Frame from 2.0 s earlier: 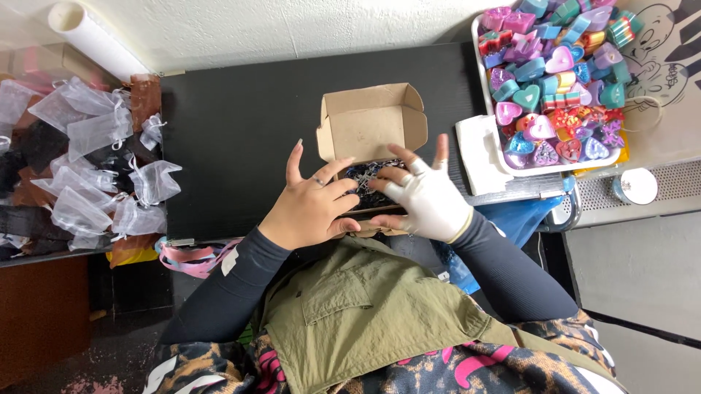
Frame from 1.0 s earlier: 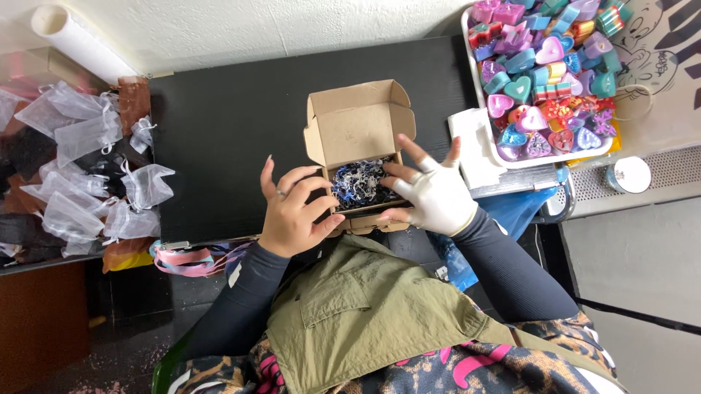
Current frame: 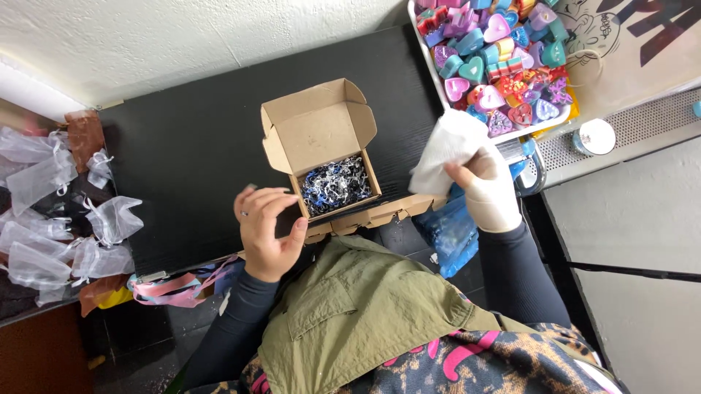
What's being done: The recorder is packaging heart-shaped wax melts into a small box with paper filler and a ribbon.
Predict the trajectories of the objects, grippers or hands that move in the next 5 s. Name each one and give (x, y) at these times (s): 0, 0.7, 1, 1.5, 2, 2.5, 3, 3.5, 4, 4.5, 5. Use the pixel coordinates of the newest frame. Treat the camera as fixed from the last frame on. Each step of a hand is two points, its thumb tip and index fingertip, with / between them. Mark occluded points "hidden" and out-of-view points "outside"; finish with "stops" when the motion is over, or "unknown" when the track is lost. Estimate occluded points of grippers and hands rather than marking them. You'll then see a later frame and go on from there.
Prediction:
white tissue: (447, 151) (373, 230) (374, 225) (431, 182) (424, 172) (504, 144) (508, 137) (511, 130) (446, 165) (376, 191) (368, 203)
light pink heart wax melt: (489, 97) (489, 97) (489, 97) (489, 97) (489, 97) (489, 97) (490, 100) (498, 108) (425, 149) (351, 186) (345, 198)
white organza drawstring bag: (114, 219) (114, 219) (114, 219) (114, 219) (90, 190) (97, 189) (97, 189) (97, 189) (91, 189) (80, 224) (80, 224)
white organza drawstring bag: (102, 260) (102, 260) (102, 260) (102, 260) (82, 249) (86, 239) (119, 222) (123, 181) (90, 219) (76, 239) (76, 239)
brown organza drawstring bag: (84, 134) (84, 134) (84, 134) (84, 134) (84, 134) (84, 134) (84, 134) (84, 134) (84, 134) (131, 157) (87, 165)
left hand: (308, 217)/(295, 200) (359, 214)/(362, 212) (360, 215)/(362, 214) (220, 192)/(203, 172) (150, 181)/(106, 182) (155, 189)/(123, 187) (248, 183)/(241, 175) (202, 175)/(156, 163) (152, 193)/(93, 196) (206, 181)/(167, 165) (155, 163)/(112, 167)
right hand: (450, 165)/(452, 134) (379, 229)/(363, 214) (374, 226)/(377, 221) (435, 176)/(439, 169) (429, 168)/(435, 157) (481, 131)/(489, 131) (474, 109)/(511, 116) (479, 121)/(511, 121) (414, 163)/(442, 147) (343, 202)/(364, 176) (338, 215)/(357, 189)

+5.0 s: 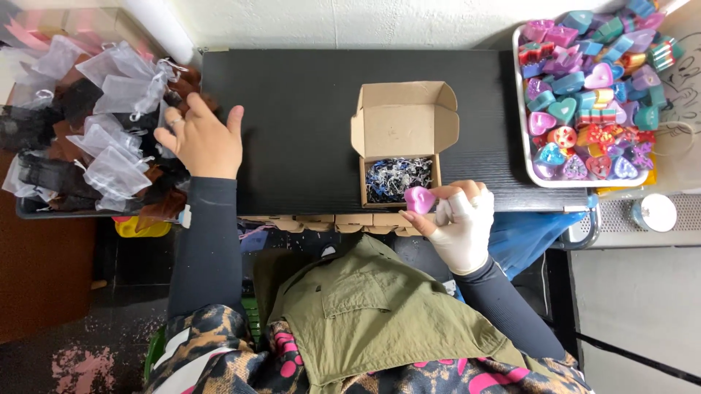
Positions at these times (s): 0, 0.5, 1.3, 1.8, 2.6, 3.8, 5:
white tissue: (444, 211) (442, 210) (432, 213) (404, 205) (390, 277) (429, 250) hidden
light pink heart wax melt: (418, 199) (416, 198) (395, 206) (403, 225) (401, 208) (416, 240) (331, 177)
teal heart wax melt: (563, 109) (563, 109) (563, 109) (563, 109) (563, 109) (563, 109) (576, 125)
left hand: (241, 109)/(202, 99) (229, 110)/(202, 98) (388, 223)/(397, 180) (391, 233)/(389, 177) (389, 230)/(391, 193) (415, 264)/(408, 230) (334, 186)/(311, 169)
right hand: (403, 213)/(433, 195) (403, 213)/(431, 194) (398, 229)/(424, 208) (416, 209)/(401, 188) (387, 266)/(377, 259) (428, 278)/(419, 265) (565, 134)/(588, 123)

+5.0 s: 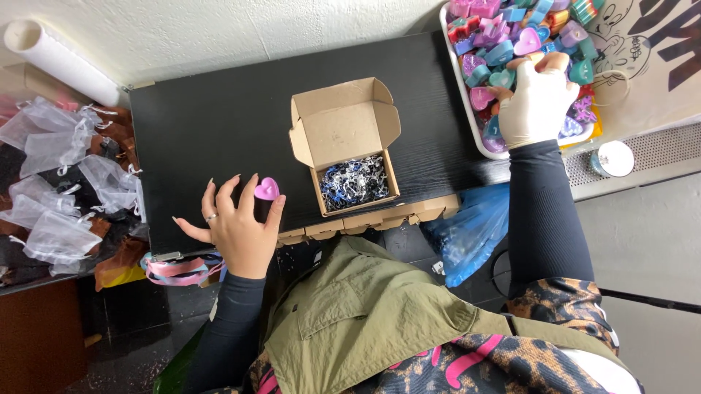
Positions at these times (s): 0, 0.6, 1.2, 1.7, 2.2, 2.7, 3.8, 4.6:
white tissue: hidden (517, 156) (396, 246) (395, 211) (385, 230) (395, 223) hidden (434, 207)
teal heart wax melt: (502, 80) (529, 110) (381, 223) (369, 220) (364, 237) (388, 250) (237, 200) (232, 197)
pink heart wax melt: (481, 97) (481, 97) (481, 97) (481, 97) (481, 97) (481, 97) (480, 94) (392, 211)
left hand: (284, 196)/(257, 184) (274, 196)/(230, 169) (387, 236)/(377, 197) (370, 235)/(347, 185) (372, 236)/(364, 209) (385, 256)/(391, 234) (249, 202)/(232, 188) (318, 220)/(320, 196)
right hand: (496, 91)/(514, 75) (574, 111)/(514, 113) (402, 226)/(355, 197) (382, 231)/(373, 200) (369, 247)/(376, 234) (407, 262)/(372, 202) (466, 103)/(505, 84) (405, 220)/(405, 179)

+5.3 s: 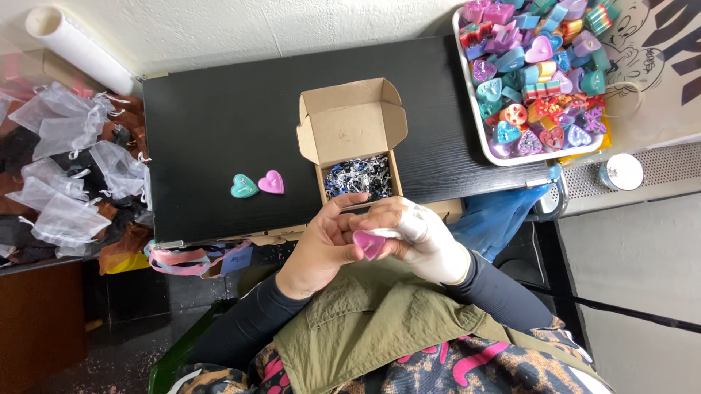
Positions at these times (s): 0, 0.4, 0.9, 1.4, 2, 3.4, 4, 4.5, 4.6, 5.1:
white tissue: (381, 233) (385, 232) (375, 245) (352, 269) (391, 230) (452, 129) stops
pink heart wax melt: (368, 243) (365, 228) (339, 220) (365, 260) (310, 227) (230, 203) stops
white organza drawstring bag: (117, 169) (117, 169) (117, 169) (117, 169) (117, 169) (117, 169) (117, 169) (117, 169) (115, 197) (123, 197)
left hand: (360, 250)/(365, 198) (370, 248)/(367, 205) (356, 246)/(344, 201) (390, 290)/(386, 233) (340, 248)/(317, 195) (131, 174)/(134, 176) (111, 171)/(107, 174) (151, 215)/(135, 175) (155, 201)/(140, 176) (149, 190)/(157, 185)
right hand: (372, 262)/(362, 224) (372, 241)/(368, 226) (379, 250)/(365, 224) (383, 260)/(344, 227) (408, 238)/(378, 201) (443, 144)/(447, 137) (443, 145)/(444, 138) (439, 145)/(439, 140) stops

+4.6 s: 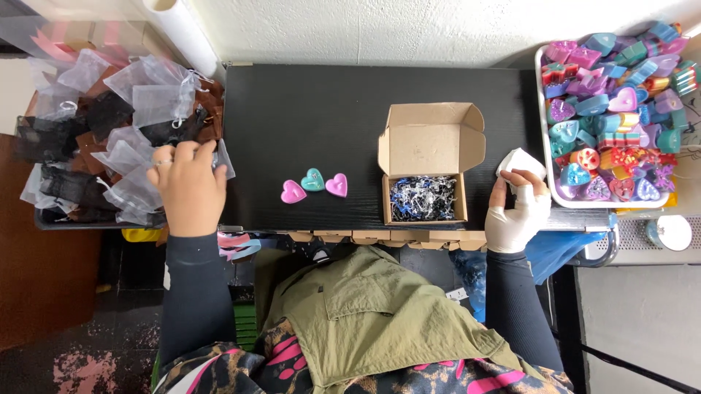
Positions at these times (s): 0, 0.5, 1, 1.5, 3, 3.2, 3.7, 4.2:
white organza drawstring bag: (222, 160) (224, 161) (274, 136) (413, 213) (407, 248) (409, 268) (396, 243) (376, 261)
white organza drawstring bag: hidden hidden (258, 149) (380, 222) (311, 243) (324, 263) (355, 290) (341, 297)
left hand: (221, 170)/(215, 144) (217, 159)/(225, 156) (232, 155)/(225, 140) (365, 215)/(366, 204) (322, 219)/(307, 213) (350, 230)/(374, 218) (398, 275)/(409, 223) (380, 297)/(392, 273)
right hand: (500, 180)/(503, 174) (499, 180)/(503, 174) (510, 183)/(514, 179) (412, 237)/(430, 205) (416, 241)/(423, 235) (409, 249)/(408, 248) (393, 249)/(411, 240) (395, 277)/(401, 253)

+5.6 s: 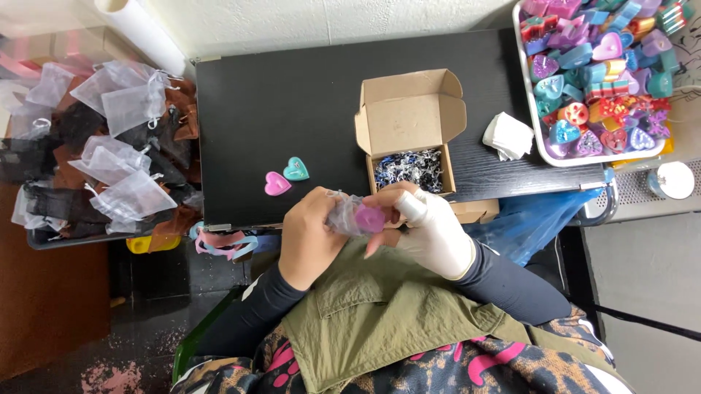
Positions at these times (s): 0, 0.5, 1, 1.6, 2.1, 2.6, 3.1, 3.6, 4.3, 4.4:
light pink heart wax melt: (370, 218) (348, 212) (373, 253) (368, 243) (373, 223) (389, 174) (385, 170) stops
pink heart wax melt: (276, 184) (276, 184) (276, 184) (276, 184) (276, 184) (276, 184) (276, 184) (277, 188) (271, 198) (295, 206)
white organza drawstring bag: (348, 216) (347, 212) (374, 242) (368, 240) (371, 222) (395, 168) stops
white organza drawstring bag: hidden hidden (349, 261) (351, 260) (355, 248) hidden hidden hidden hidden hidden
left hand: (351, 222)/(341, 203) (383, 235)/(360, 203) (365, 221)/(377, 221) (335, 190)/(358, 199) (350, 170)/(366, 179) (388, 207)/(378, 199) (387, 212)/(380, 206) (309, 205)/(271, 169) (291, 206)/(263, 183) (312, 220)/(289, 186)
right hand: (369, 244)/(368, 201) (364, 247)/(367, 218) (392, 245)/(394, 236) (444, 248)/(445, 242) (369, 242)/(374, 201) (390, 172)/(412, 151) (377, 175)/(406, 147) (396, 225)/(388, 174) (392, 220)/(391, 171) (410, 211)/(413, 181)

